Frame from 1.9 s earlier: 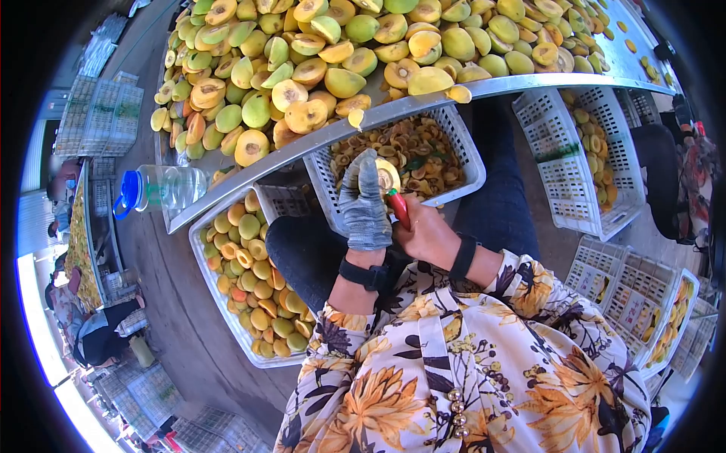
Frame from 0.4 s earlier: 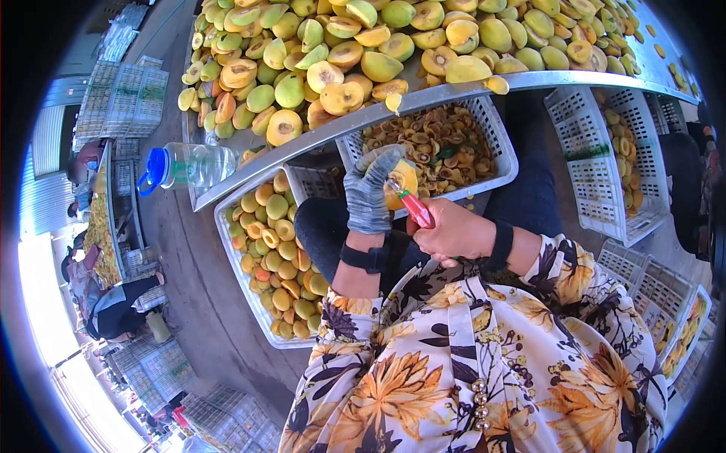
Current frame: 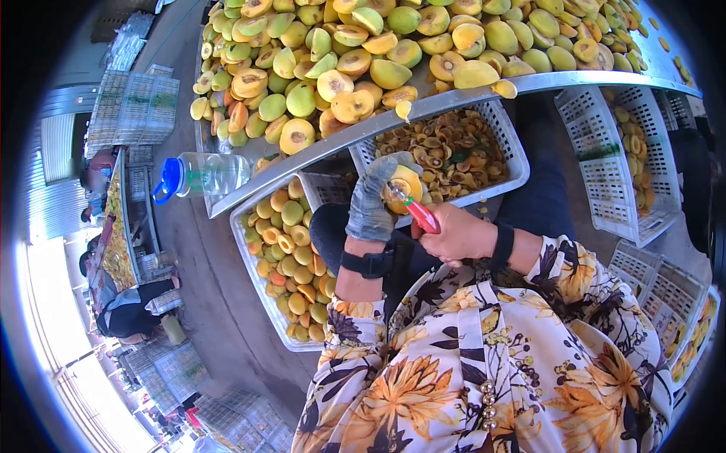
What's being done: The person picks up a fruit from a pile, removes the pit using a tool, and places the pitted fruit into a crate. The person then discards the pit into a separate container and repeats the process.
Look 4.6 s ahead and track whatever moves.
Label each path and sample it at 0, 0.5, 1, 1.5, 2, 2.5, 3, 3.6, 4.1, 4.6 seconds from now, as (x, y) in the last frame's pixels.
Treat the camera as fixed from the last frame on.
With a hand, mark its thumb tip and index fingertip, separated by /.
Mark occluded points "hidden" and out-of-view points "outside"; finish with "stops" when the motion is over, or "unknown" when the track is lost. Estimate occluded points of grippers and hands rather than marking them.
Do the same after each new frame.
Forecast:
red-handled pitting tool: (419, 213) (415, 220) (411, 221) (404, 215) (409, 223) (405, 225) (405, 228) (424, 166) (446, 178) (417, 206)
yellow peach half: (403, 189) (401, 196) (398, 195) (387, 194) (392, 203) (390, 202) (393, 205) (361, 195) (293, 278) (304, 326)
left hand: (384, 161)/(400, 157) (389, 167)/(402, 165) (383, 170)/(396, 167) (364, 165)/(389, 160) (384, 178)/(391, 173) (381, 175)/(393, 173) (377, 175)/(396, 176) (324, 194)/(348, 177) (297, 280)/(285, 271) (292, 324)/(290, 319)
right hand: (423, 244)/(417, 238) (424, 251)/(418, 243) (418, 251)/(411, 244) (411, 252)/(405, 245) (419, 249)/(412, 244) (415, 255)/(406, 248) (413, 264)/(405, 258) (427, 195)/(430, 183) (441, 204)/(444, 192) (415, 227)/(412, 214)

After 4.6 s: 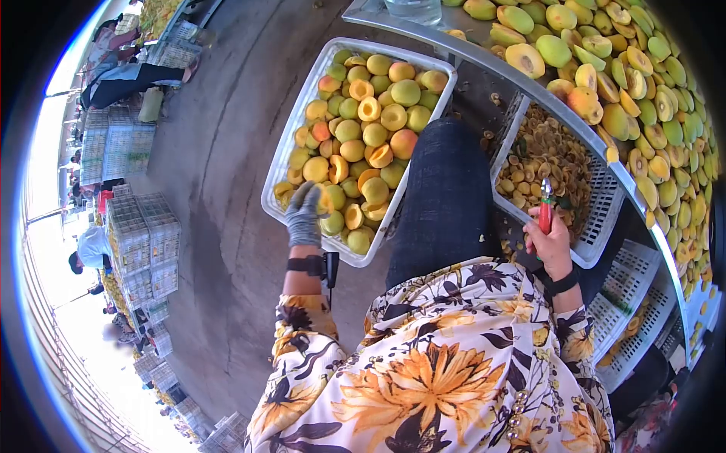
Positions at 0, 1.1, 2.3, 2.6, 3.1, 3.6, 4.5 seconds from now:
red-handled pitting tool: (546, 212) (537, 213) (570, 237) (579, 238) (616, 205) (597, 220) (587, 220)
pale yellow peach half: (586, 78) (586, 78) (586, 78) (595, 77) (611, 164) (607, 190) (603, 192)
left hand: (314, 189)/(312, 182) (355, 214)/(358, 194) (596, 75)/(573, 50) (605, 86)/(593, 62) (627, 137)/(623, 142) (624, 174)/(617, 158) (625, 168)/(620, 171)
right hand: (530, 223)/(533, 212) (525, 226)/(528, 216) (559, 246)/(569, 233) (569, 244)/(580, 230) (610, 215)/(612, 214) (588, 229)/(595, 225) (581, 233)/(587, 226)

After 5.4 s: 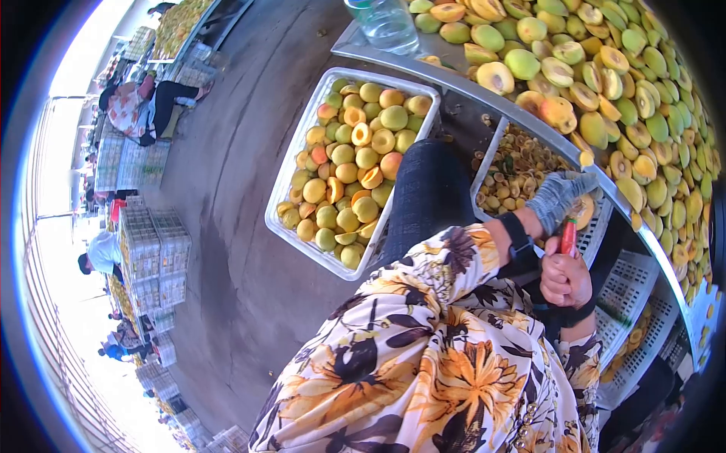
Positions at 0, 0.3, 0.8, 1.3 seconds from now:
red-handled pitting tool: (568, 236) (583, 223) (551, 234) (537, 230)
pale yellow peach half: (580, 211) (544, 207) (328, 220) hidden
left hand: (592, 177)/(593, 191) (536, 159)/(548, 180) (334, 214)/(333, 200) (357, 253)/(361, 232)
right hand: (555, 257)/(553, 249) (568, 233)/(568, 229) (536, 244)/(539, 243) (522, 243)/(525, 241)

